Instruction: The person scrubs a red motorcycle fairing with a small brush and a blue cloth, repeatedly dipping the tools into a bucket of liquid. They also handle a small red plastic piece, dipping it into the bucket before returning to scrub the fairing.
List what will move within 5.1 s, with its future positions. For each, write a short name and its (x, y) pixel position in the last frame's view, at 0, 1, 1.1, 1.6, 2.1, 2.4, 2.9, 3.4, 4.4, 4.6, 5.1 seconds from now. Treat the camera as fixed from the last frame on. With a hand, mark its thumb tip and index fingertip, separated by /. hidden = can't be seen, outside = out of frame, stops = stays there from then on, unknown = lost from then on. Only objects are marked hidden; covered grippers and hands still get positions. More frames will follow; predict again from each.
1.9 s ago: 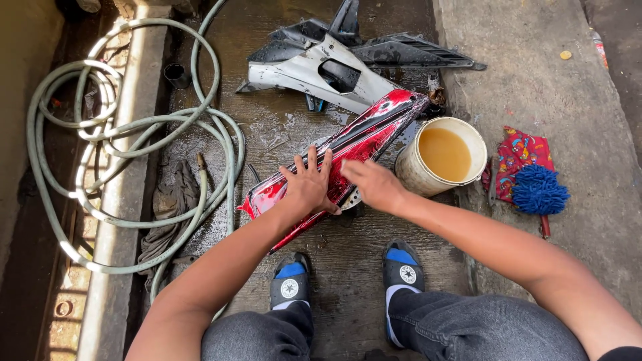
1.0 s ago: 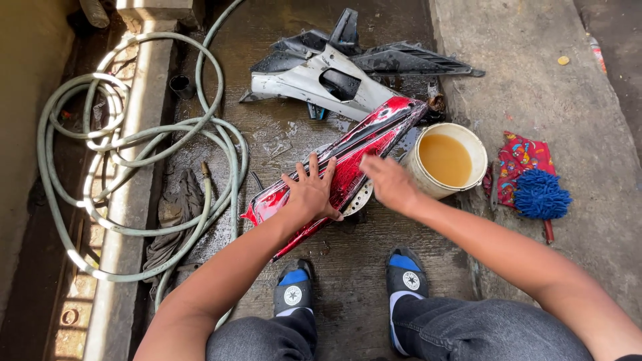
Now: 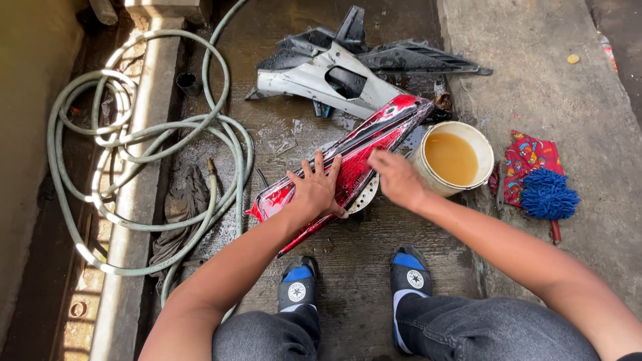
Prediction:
right hand: (383, 167)/(367, 163) (363, 180)/(343, 173) (367, 174)/(346, 166) (377, 170)/(359, 162) (383, 169)/(361, 163) (379, 175)/(361, 169) (386, 171)/(367, 167) (376, 182)/(357, 177) (368, 176)/(350, 167) (368, 176)/(351, 164) (378, 160)/(360, 152)

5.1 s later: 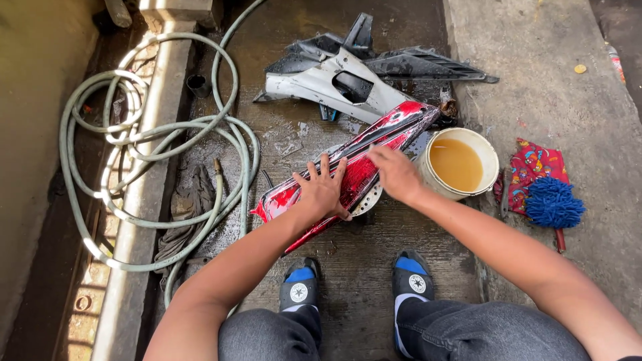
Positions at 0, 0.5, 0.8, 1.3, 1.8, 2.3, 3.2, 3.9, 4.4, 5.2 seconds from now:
left hand: (351, 219)/(342, 158) (351, 220)/(341, 159) (351, 220)/(341, 158) (351, 220)/(342, 158) (351, 221)/(341, 159) (351, 221)/(342, 159) (354, 216)/(342, 159) (344, 186)/(353, 180) (335, 194)/(350, 185) (337, 202)/(351, 187)
right hand: (383, 164)/(366, 156) (371, 185)/(352, 178) (369, 181)/(348, 174) (386, 164)/(368, 152) (377, 175)/(359, 166) (385, 170)/(367, 161) (382, 183)/(370, 165) (457, 162)/(458, 165) (408, 133)/(399, 134) (465, 148)/(462, 151)

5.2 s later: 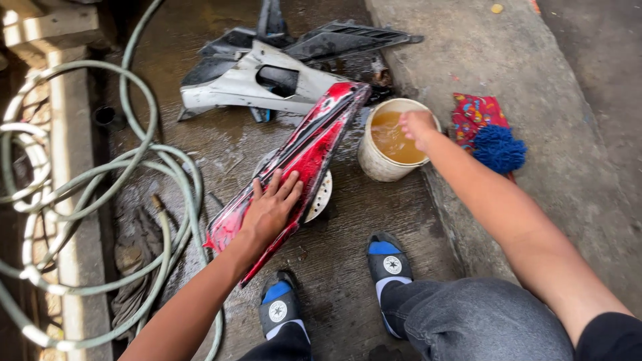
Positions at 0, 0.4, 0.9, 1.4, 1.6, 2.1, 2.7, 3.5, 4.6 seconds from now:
left hand: (289, 205)/(300, 185) (282, 204)/(298, 185) (282, 205)/(297, 187) (283, 203)/(299, 186) (283, 203)/(298, 186) (283, 203)/(298, 187) (284, 203)/(299, 185) (285, 204)/(301, 187) (327, 195)/(291, 146)
right hand: (405, 115)/(403, 118) (378, 100)/(370, 107) (321, 150)/(311, 130) (402, 129)/(402, 133) (387, 109)/(379, 116) (305, 174)/(291, 158) (398, 126)/(399, 131) (364, 98)/(367, 93) (347, 135)/(354, 131)

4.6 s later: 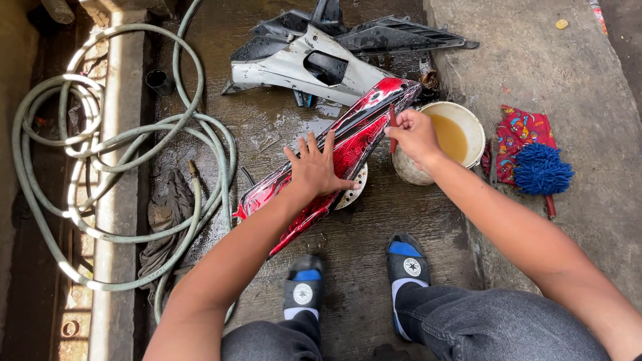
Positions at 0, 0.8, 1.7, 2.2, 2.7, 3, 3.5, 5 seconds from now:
red motorcycle fairing: (329, 163) (310, 170) (322, 185) stops
small red plastic piece: (392, 126) hidden (345, 190) hidden hidden hidden hidden hidden
left hand: (358, 187)/(330, 133) (332, 205)/(324, 144) (341, 203)/(324, 154) (341, 203)/(320, 154) (326, 214)/(320, 155) (327, 214)/(332, 155) stops
right hand: (386, 130)/(393, 127) (398, 125)/(391, 118) (354, 177)/(338, 169) (363, 163)/(343, 152) (380, 143)/(364, 128) (384, 139)/(368, 125) (366, 157)/(346, 147) (393, 127)/(372, 122)

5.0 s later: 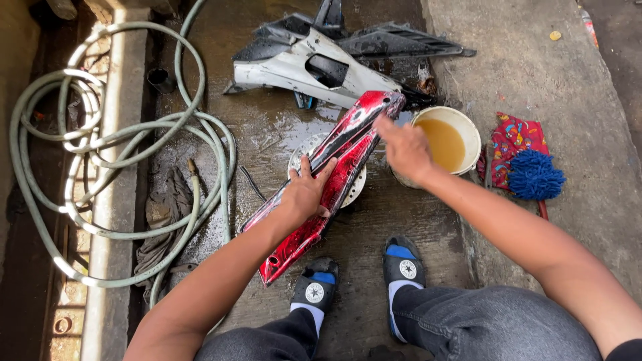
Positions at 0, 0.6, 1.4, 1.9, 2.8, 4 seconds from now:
right hand: (393, 132)/(373, 127) (400, 128)/(379, 115) (376, 175)/(357, 170) (385, 156)/(364, 148) (401, 137)/(382, 121) (399, 130)/(383, 116)

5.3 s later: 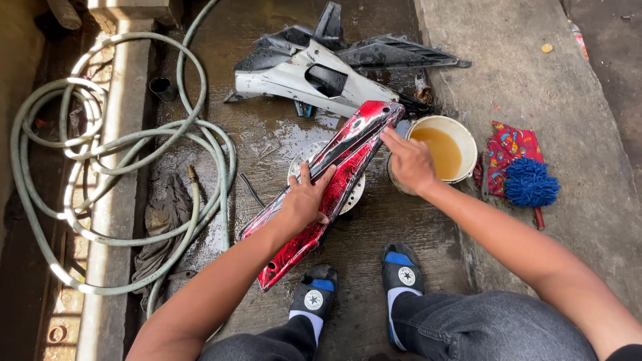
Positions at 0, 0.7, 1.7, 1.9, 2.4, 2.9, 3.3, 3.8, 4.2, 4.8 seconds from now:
right hand: (397, 149)/(381, 133) (398, 142)/(379, 128) (402, 143)/(386, 119) (409, 135)/(399, 108) (395, 163)/(387, 127) (401, 154)/(393, 118) (399, 164)/(386, 131) (395, 170)/(375, 144) (404, 150)/(387, 126) (410, 138)/(395, 113)

